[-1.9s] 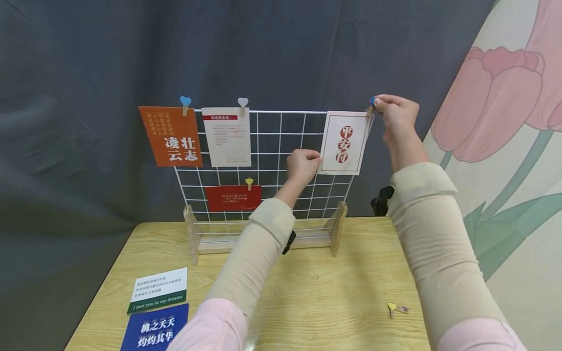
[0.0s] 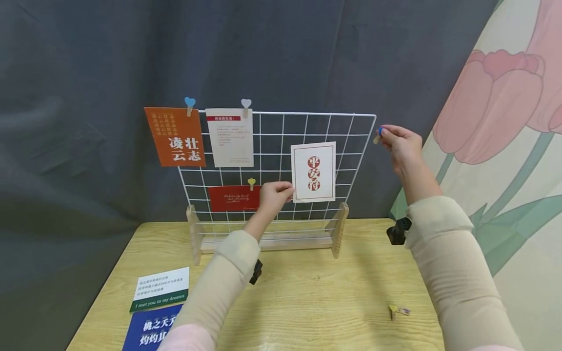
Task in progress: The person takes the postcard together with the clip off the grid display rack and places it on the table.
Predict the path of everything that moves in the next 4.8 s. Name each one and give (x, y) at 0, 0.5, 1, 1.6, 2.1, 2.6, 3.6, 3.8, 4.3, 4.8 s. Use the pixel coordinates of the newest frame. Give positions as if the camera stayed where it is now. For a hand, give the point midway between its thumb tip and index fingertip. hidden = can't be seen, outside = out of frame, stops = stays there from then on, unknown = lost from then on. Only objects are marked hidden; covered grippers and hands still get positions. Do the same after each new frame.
white postcard with red border and three red characters: (313, 173) (306, 180) (300, 191) (293, 202) (288, 211) (282, 218) (261, 237) (255, 241) (241, 248) (234, 256)
blue heart clip: (378, 135) (373, 151) (366, 169) (366, 187) (363, 197) (361, 206) (364, 234) (366, 240) (367, 256) (373, 269)
left hand: (301, 187) (294, 195) (289, 205) (281, 216) (277, 224) (272, 232) (251, 251) (246, 255) (232, 265) (225, 272)
right hand: (387, 127) (381, 144) (373, 164) (373, 183) (369, 193) (366, 202) (372, 230) (374, 235) (376, 251) (379, 264)

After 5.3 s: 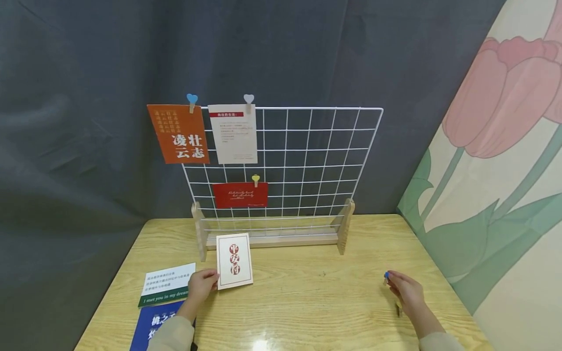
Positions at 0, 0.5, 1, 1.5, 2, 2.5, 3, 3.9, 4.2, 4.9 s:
white postcard with red border and three red characters: (234, 260) (230, 267) (223, 273) stops
blue heart clip: (386, 277) (397, 287) (404, 295) (406, 300) (407, 302) (405, 314) stops
left hand: (224, 274) (219, 280) (213, 284) (211, 284) (210, 283) (206, 285) (202, 285) (191, 274) (189, 270) (184, 254)
right hand: (394, 273) (404, 285) (410, 292) (414, 299) (415, 300) (419, 303) (419, 299) (418, 287) (415, 279) (419, 263)

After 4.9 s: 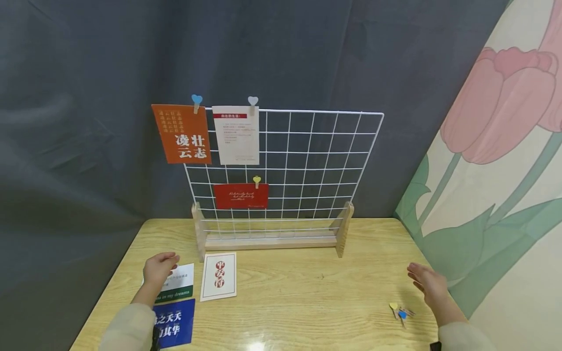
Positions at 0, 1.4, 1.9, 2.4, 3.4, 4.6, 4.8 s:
left hand: (183, 254) (180, 209) (177, 195) (177, 179) (191, 159) (215, 147) (217, 145)
right hand: (417, 266) (407, 203) (405, 180) (403, 159) (378, 130) (339, 109) (332, 108)

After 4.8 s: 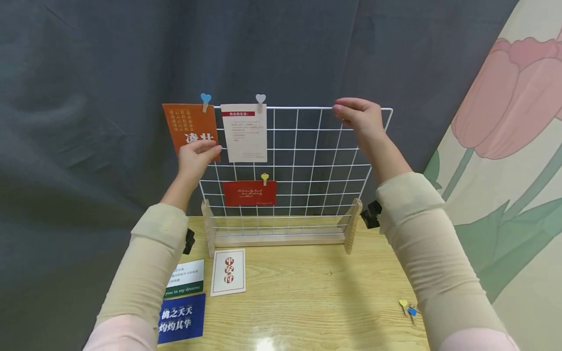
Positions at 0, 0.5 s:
right hand: (340, 105) (326, 101)

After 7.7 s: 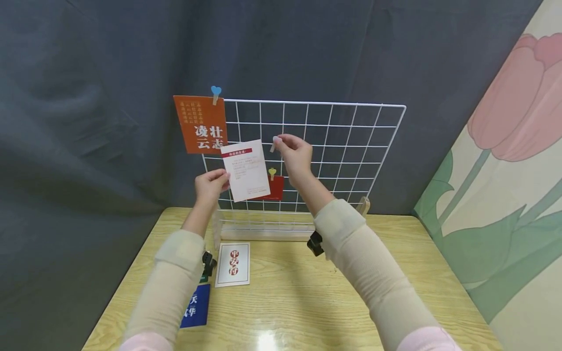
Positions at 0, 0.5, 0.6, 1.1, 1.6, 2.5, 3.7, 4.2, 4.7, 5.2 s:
white postcard with red header stripe: (246, 171) (247, 182) (248, 186) (251, 198) (253, 205) (260, 220) (263, 237) (262, 240) (263, 246) (264, 254)
white heart clip: (275, 142) (278, 155) (278, 158) (280, 170) (281, 180) (291, 196) (298, 218) (307, 226) (315, 231) (319, 238)
left hand: (235, 172) (238, 184) (237, 187) (241, 198) (243, 205) (250, 220) (254, 234) (254, 239) (255, 244) (256, 249)
right hand: (282, 138) (284, 151) (284, 153) (286, 166) (287, 176) (296, 192) (304, 215) (313, 222) (320, 228) (326, 236)

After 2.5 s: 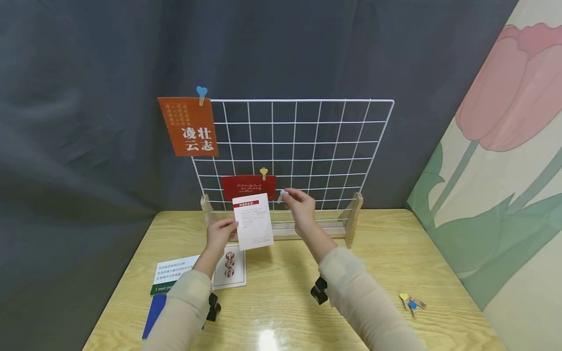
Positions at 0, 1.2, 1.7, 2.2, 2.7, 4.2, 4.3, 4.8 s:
white postcard with red header stripe: (253, 221) (257, 238) (257, 241) (258, 247) (259, 255) (261, 264) stops
white heart clip: (284, 195) (291, 217) (301, 225) (309, 229) (314, 237) (339, 260) (342, 260) (358, 272)
left hand: (243, 222) (248, 236) (248, 240) (250, 245) (251, 251) (254, 259) stops
right hand: (288, 191) (298, 214) (307, 221) (314, 226) (321, 234) (347, 255) (350, 257) (366, 270)

